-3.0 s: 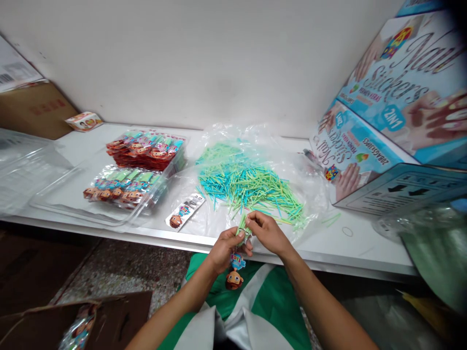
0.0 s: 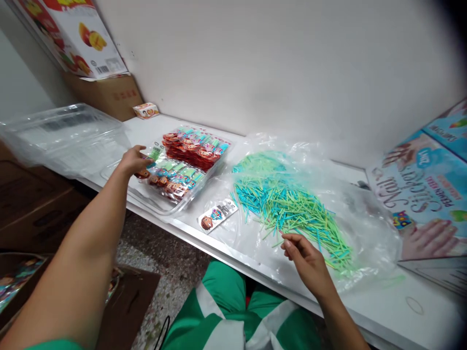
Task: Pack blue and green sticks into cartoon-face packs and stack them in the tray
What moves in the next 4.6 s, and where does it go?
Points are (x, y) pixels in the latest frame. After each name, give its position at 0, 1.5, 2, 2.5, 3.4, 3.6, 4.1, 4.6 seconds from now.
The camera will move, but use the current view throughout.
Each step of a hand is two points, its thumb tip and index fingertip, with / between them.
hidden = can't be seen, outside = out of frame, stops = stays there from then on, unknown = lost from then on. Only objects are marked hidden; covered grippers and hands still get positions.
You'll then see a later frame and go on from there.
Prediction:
cartoon-face pack: (218, 214) (218, 214) (218, 214) (219, 212) (266, 252) (267, 250) (260, 245) (252, 233)
cartoon-face pack: hidden hidden hidden (220, 214) (277, 259) (277, 258) (258, 241) (243, 204)
right hand: (286, 243)/(283, 237) (275, 242)/(272, 241) (274, 241)/(270, 240) (293, 255)/(288, 252) (278, 250)/(276, 256) (278, 248)/(275, 254) (270, 237)/(267, 247) (259, 224)/(257, 231)

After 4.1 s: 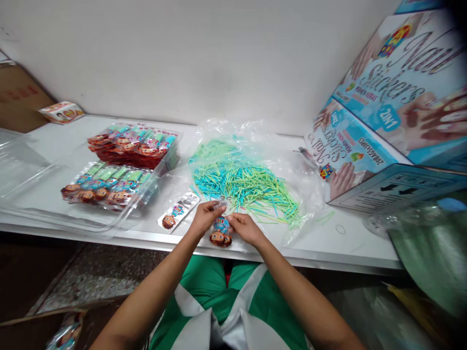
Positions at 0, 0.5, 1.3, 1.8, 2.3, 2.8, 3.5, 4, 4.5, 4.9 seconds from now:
cartoon-face pack: (221, 227) (214, 219) (233, 238) (228, 238) (228, 244) (206, 224) (218, 229) (222, 234) stops
cartoon-face pack: (217, 225) (194, 195) (189, 205) stops
bunch of green sticks: hidden hidden hidden hidden hidden hidden (265, 195) (264, 206) (264, 204) (257, 212)
left hand: (227, 209)/(225, 209) (193, 182)/(195, 188) (241, 225)/(242, 227) (235, 224)/(238, 224) (236, 226)/(237, 230) (216, 210)/(215, 213) (227, 213)/(227, 214) (228, 216)/(229, 216) stops
right hand: (228, 218)/(228, 227) (217, 209)/(218, 216) (302, 212)/(310, 208) (312, 202)/(314, 198) (266, 214)/(264, 207) (248, 211)/(250, 206) (265, 191)/(263, 195) (266, 199)/(262, 198) (263, 199)/(260, 202) (255, 214)/(251, 213)

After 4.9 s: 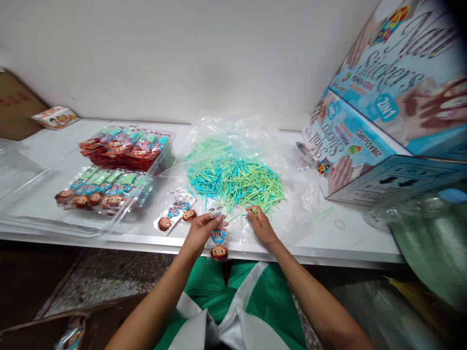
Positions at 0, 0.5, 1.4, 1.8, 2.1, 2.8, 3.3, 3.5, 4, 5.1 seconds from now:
cartoon-face pack: (218, 236) (221, 239) (223, 241) (223, 242) (227, 250) (220, 247) (226, 242) (226, 248) (225, 262) (229, 264)
bunch of green sticks: (252, 211) (254, 213) (250, 219) (245, 218) (241, 220) (239, 227) (235, 235) (238, 237) (232, 229) (234, 227)
left hand: (223, 219)/(225, 217) (227, 222)/(229, 221) (228, 224)/(230, 219) (231, 226)/(235, 229) (236, 234)/(239, 228) (237, 236)/(233, 239) (234, 240)/(234, 239) (238, 245)/(238, 243) (237, 236)/(239, 243) (237, 235)/(240, 243)
right hand: (251, 213)/(247, 211) (251, 216)/(248, 212) (247, 223)/(245, 224) (244, 223)/(242, 222) (239, 225)/(241, 228) (241, 238)/(232, 223) (240, 245)/(231, 231) (241, 244)/(227, 222) (233, 220)/(232, 217) (241, 224)/(239, 226)

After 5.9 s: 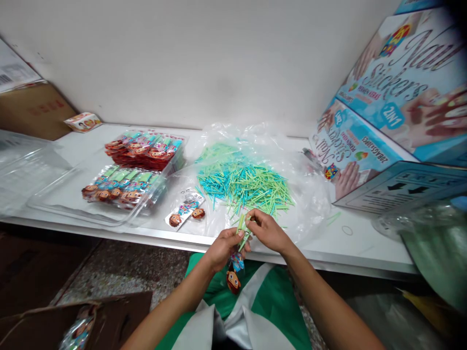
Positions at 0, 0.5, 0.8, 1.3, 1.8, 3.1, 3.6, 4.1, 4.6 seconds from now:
cartoon-face pack: (236, 261) (236, 262) (236, 261) (236, 258) (227, 236) hidden (111, 179) (99, 182) (99, 182)
bunch of green sticks: (243, 228) (244, 231) (244, 231) (242, 229) (230, 224) hidden hidden hidden hidden
left hand: (244, 232)/(248, 240) (244, 233)/(249, 241) (245, 234)/(249, 242) (244, 232)/(249, 238) (236, 229)/(240, 223) unknown
right hand: (248, 223)/(247, 223) (246, 223)/(245, 225) (246, 222)/(243, 216) (243, 223)/(243, 222) (242, 223)/(243, 203) (244, 215)/(244, 205) (242, 218)/(241, 212) (245, 224)/(241, 221) (246, 223)/(243, 216)

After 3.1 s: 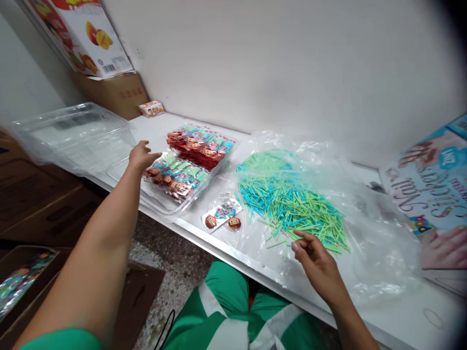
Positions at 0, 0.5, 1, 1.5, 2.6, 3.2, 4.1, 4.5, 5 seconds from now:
cartoon-face pack: hidden (168, 166) (158, 167) stops
cartoon-face pack: (230, 212) (230, 212) (230, 212) hidden (269, 270) (266, 265) stops
right hand: (296, 247)/(295, 234) (292, 250)/(289, 241) (297, 260)/(290, 253) (297, 260)/(293, 248) (328, 264)/(322, 262) (325, 234)/(321, 231) (330, 238)/(333, 239) (333, 236)/(336, 238) (334, 235)/(330, 239)

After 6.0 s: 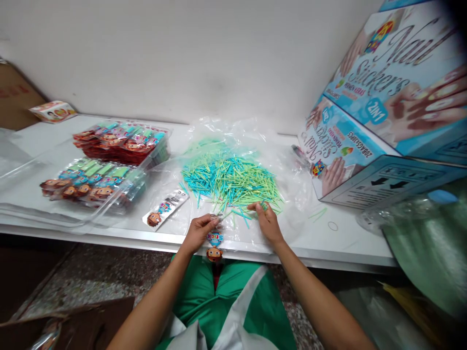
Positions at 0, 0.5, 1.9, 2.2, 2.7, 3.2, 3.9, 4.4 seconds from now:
cartoon-face pack: (215, 238) (214, 236) (220, 252) (223, 234) (230, 236) (216, 270) (228, 261) (228, 261)
bunch of green sticks: (261, 206) (256, 211) (238, 219) (237, 225) (236, 234) (234, 230) (232, 224) (231, 225)
left hand: (218, 223)/(221, 223) (215, 220)/(218, 220) (233, 236)/(227, 236) (232, 234)/(230, 237) (231, 238)/(231, 237) (239, 242)/(241, 244) (233, 232)/(236, 236) (234, 233)/(236, 238)
right hand: (259, 206)/(252, 207) (256, 210)/(252, 214) (239, 228)/(236, 224) (239, 234)/(234, 228) (241, 244)/(232, 222) (234, 240)/(222, 216) (239, 225)/(236, 227) (240, 225)/(237, 226)

